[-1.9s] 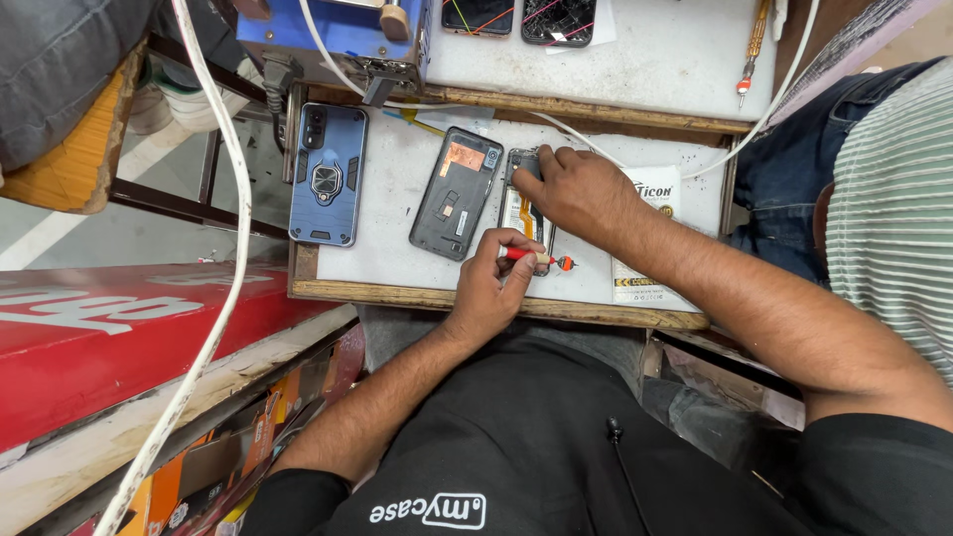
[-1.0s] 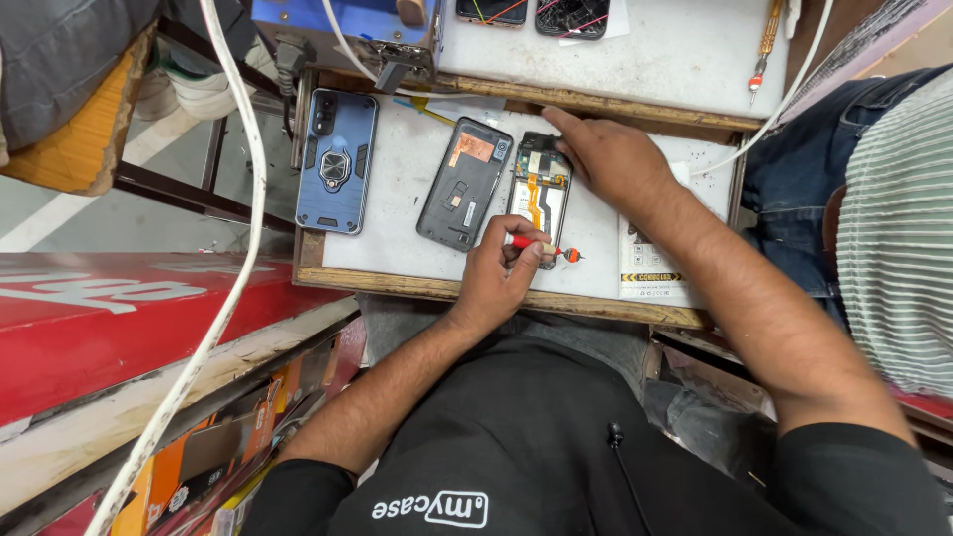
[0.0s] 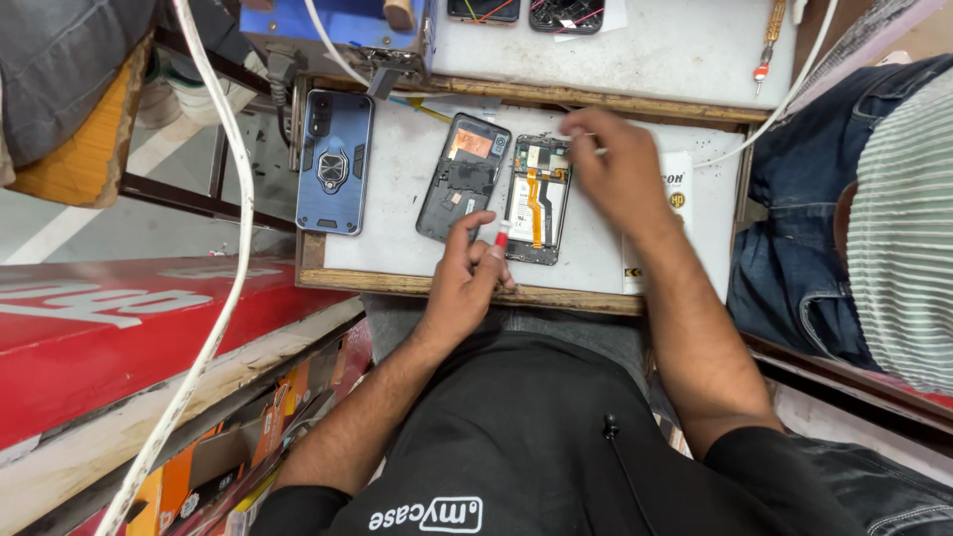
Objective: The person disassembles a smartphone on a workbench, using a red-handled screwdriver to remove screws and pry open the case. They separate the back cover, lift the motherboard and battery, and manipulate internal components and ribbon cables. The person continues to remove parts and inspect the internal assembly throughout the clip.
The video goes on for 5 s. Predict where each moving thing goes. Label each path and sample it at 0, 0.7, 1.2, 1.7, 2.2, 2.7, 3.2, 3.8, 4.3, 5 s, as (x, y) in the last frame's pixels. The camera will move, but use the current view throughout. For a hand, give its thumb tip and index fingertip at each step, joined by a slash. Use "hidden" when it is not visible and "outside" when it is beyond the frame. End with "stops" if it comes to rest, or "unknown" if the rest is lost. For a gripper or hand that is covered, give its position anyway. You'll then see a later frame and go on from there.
red-handled screwdriver: (500, 243) (473, 182) (492, 193) (502, 196) hidden hidden hidden hidden (528, 220) (499, 216)
opened smartphone with orange ribbon cable: (538, 199) (538, 199) (538, 199) (566, 159) (577, 166) (580, 176) (573, 183) (577, 203) (570, 200) (549, 195)
left hand: (498, 250)/(494, 216) (485, 195)/(478, 174) (506, 186)/(491, 164) (520, 189)/(515, 162) (512, 222)/(519, 216) (522, 220)/(557, 187) (524, 225)/(536, 184) (513, 236)/(540, 212) (522, 221)/(536, 169) (515, 219)/(516, 179)
right hand: (574, 130)/(562, 123) (623, 135)/(612, 156) (630, 157)/(611, 171) (567, 184)/(562, 185) (561, 192)/(557, 187) (558, 196)/(554, 190) (556, 198)/(550, 193) (544, 224)/(546, 216) (535, 231)/(536, 219) (515, 239)/(519, 221)

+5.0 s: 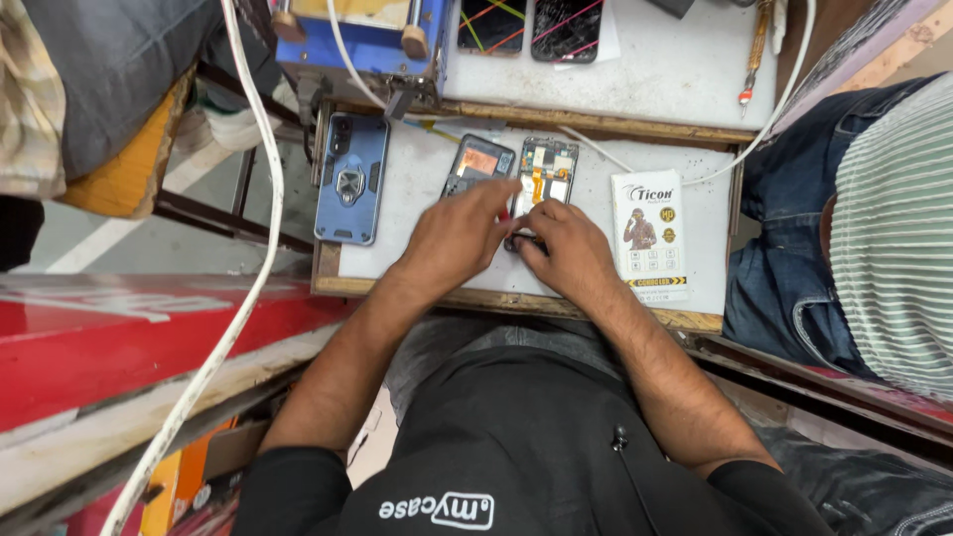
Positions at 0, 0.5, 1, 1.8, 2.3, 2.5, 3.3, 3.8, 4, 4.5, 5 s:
red-handled screwdriver: (503, 217) (504, 215) (464, 210) hidden hidden hidden (484, 217) hidden hidden hidden hidden
left hand: (519, 220)/(518, 183) (518, 219)/(508, 183) (481, 209)/(456, 173) (463, 245)/(443, 201) (454, 235)/(436, 202) (451, 228)/(433, 193) (498, 213)/(488, 185) (514, 231)/(528, 195) (523, 232)/(522, 195) (527, 225)/(526, 191) (526, 235)/(541, 207)
right hand: (521, 245)/(524, 228) (526, 241)/(523, 222) (512, 241)/(516, 232) (515, 241)/(512, 222) (519, 243)/(514, 216) (496, 229)/(501, 208) (532, 255)/(552, 241) (536, 247)/(555, 242) (537, 248)/(558, 244) (538, 248)/(560, 249) (539, 250)/(562, 252)

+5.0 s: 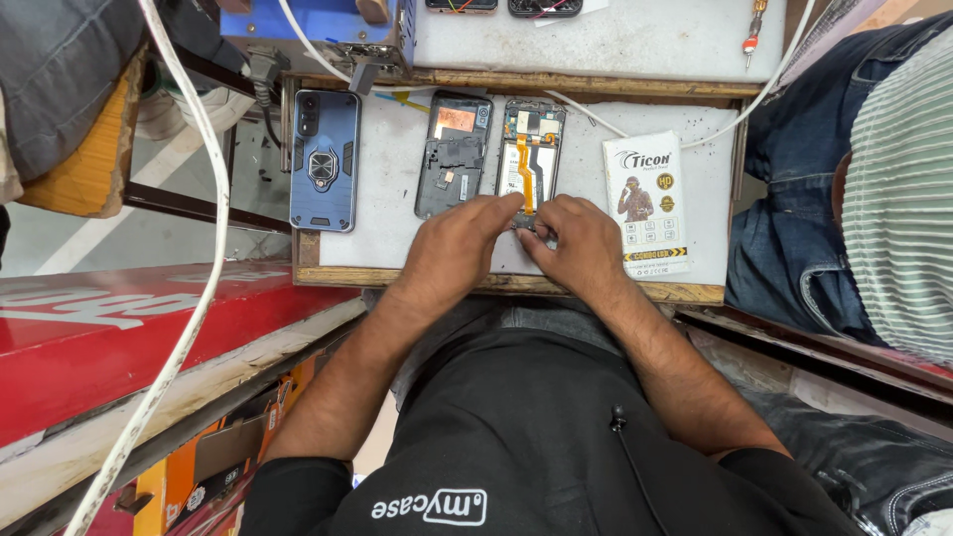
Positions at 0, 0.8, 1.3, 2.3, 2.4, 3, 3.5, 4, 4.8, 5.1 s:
red-handled screwdriver: hidden hidden hidden hidden hidden (439, 212) (434, 213) (429, 193) (503, 194) (504, 193)
opened smartphone with orange ribbon cable: (529, 168) (529, 171) (531, 168) (527, 165) (525, 165) (522, 165) (522, 164) (526, 143) (534, 159) (538, 159)
left hand: (505, 223)/(518, 194) (506, 224)/(491, 211) (511, 223)/(496, 209) (504, 221)/(495, 201) (501, 229)/(505, 185) (458, 215)/(437, 178) (450, 217)/(428, 182) (443, 196)/(418, 159) (517, 198)/(505, 156) (521, 197)/(508, 158)
right hand: (524, 235)/(547, 236) (521, 244)/(520, 220) (517, 242)/(518, 222) (507, 240)/(510, 212) (506, 236)/(507, 215) (496, 229)/(503, 226) (510, 233)/(503, 210) (479, 177)/(474, 166) (564, 175)/(560, 166) (566, 178)/(563, 166)

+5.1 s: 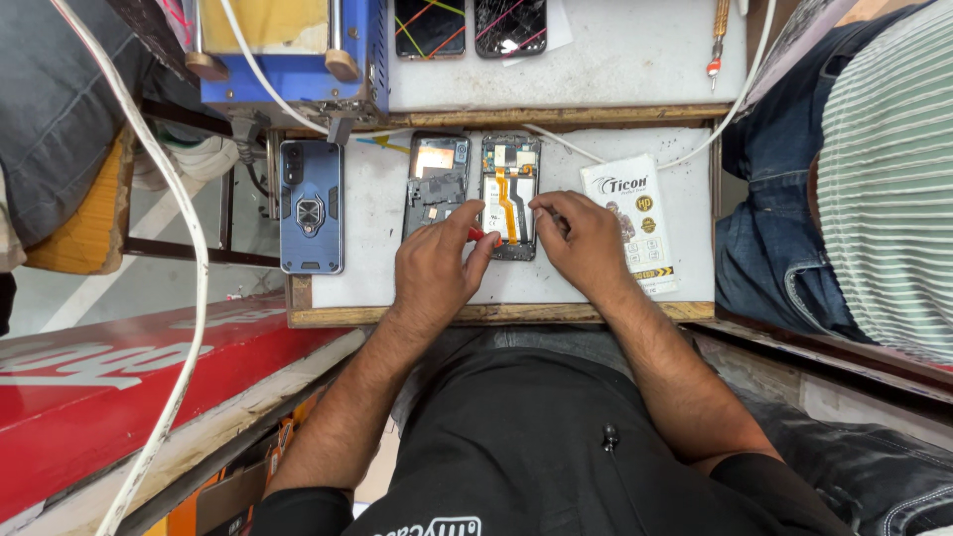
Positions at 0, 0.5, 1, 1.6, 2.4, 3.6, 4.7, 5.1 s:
red-handled screwdriver: (478, 235) (482, 237) (495, 239) hidden hidden hidden (427, 241) (406, 244)
left hand: (495, 237)/(478, 202) (500, 241)/(481, 205) (502, 245)/(500, 210) (503, 247)/(522, 225) (503, 250)/(509, 214) (502, 241)/(488, 231) (444, 238)/(419, 217) (425, 241)/(398, 221)
right hand: (540, 213)/(536, 201) (538, 218)/(535, 204) (541, 217)/(537, 206) (536, 220)/(534, 208) (525, 261)/(522, 240) (520, 265)/(509, 243) (514, 263)/(504, 243) (512, 259)/(504, 237)

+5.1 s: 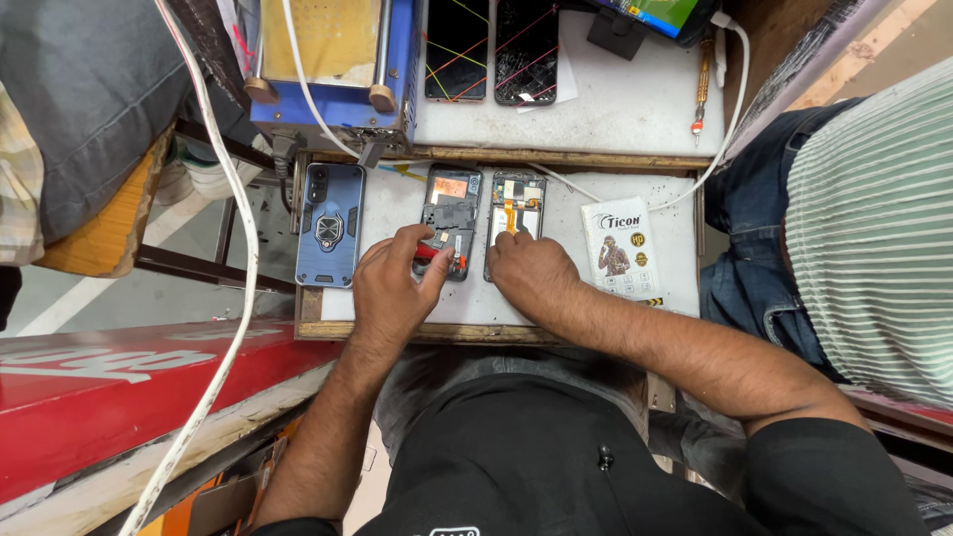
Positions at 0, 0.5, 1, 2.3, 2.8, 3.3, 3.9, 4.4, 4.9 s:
red-handled screwdriver: (432, 255) (411, 252) (467, 261) hidden hidden hidden hidden (494, 269) (433, 255)
left hand: (449, 254)/(427, 233) (429, 251)/(406, 231) (478, 263)/(468, 237) (520, 281)/(505, 270) (513, 280)/(534, 270) (508, 281)/(537, 256) (511, 268)/(501, 251) (510, 275)/(502, 244) (451, 255)/(429, 228)
right hand: (522, 279)/(515, 258) (461, 258)/(464, 237) (553, 237)/(538, 231) (546, 260)/(537, 257) (534, 268)/(531, 258) (534, 294)/(528, 264) (528, 293)/(524, 271) (518, 291)/(515, 271) (516, 290)/(512, 276)

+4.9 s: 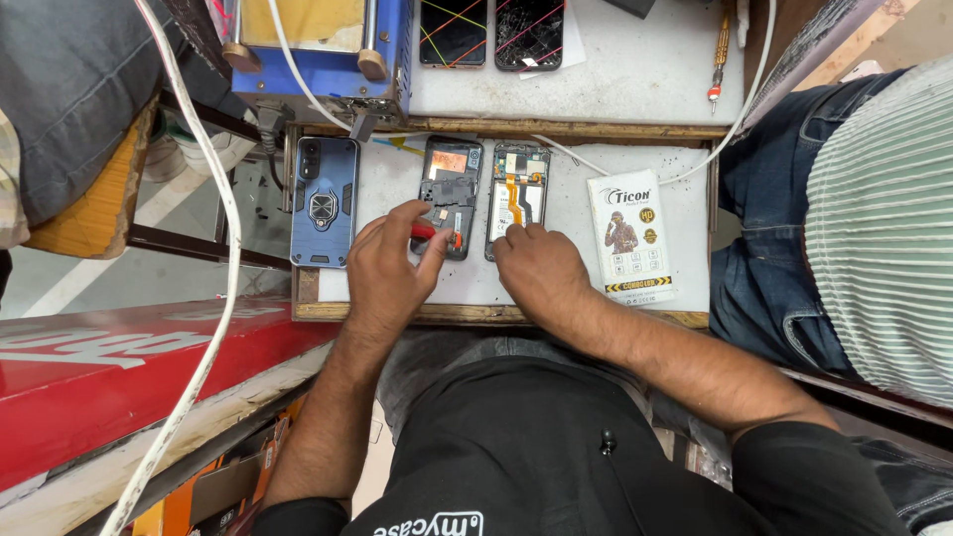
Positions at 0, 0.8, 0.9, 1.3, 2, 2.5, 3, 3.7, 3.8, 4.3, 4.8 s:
red-handled screwdriver: (429, 234) (414, 238) (410, 238) (420, 237) (508, 241) hidden hidden hidden hidden hidden hidden
left hand: (448, 234)/(424, 205) (434, 236)/(407, 212) (429, 237)/(402, 211) (437, 234)/(415, 206) (526, 248)/(514, 214) (530, 250)/(531, 222) (539, 249)/(545, 243) (528, 260)/(568, 238) (539, 248)/(540, 240) stops
right hand: (516, 268)/(512, 254) (511, 259)/(505, 247) (504, 258)/(501, 243) (477, 222)/(468, 213) (560, 223)/(540, 214) (562, 225)/(542, 216) (552, 230)/(544, 218) (553, 252)/(549, 232) (554, 260)/(549, 242) (545, 262)/(547, 243) (544, 264)/(546, 244)

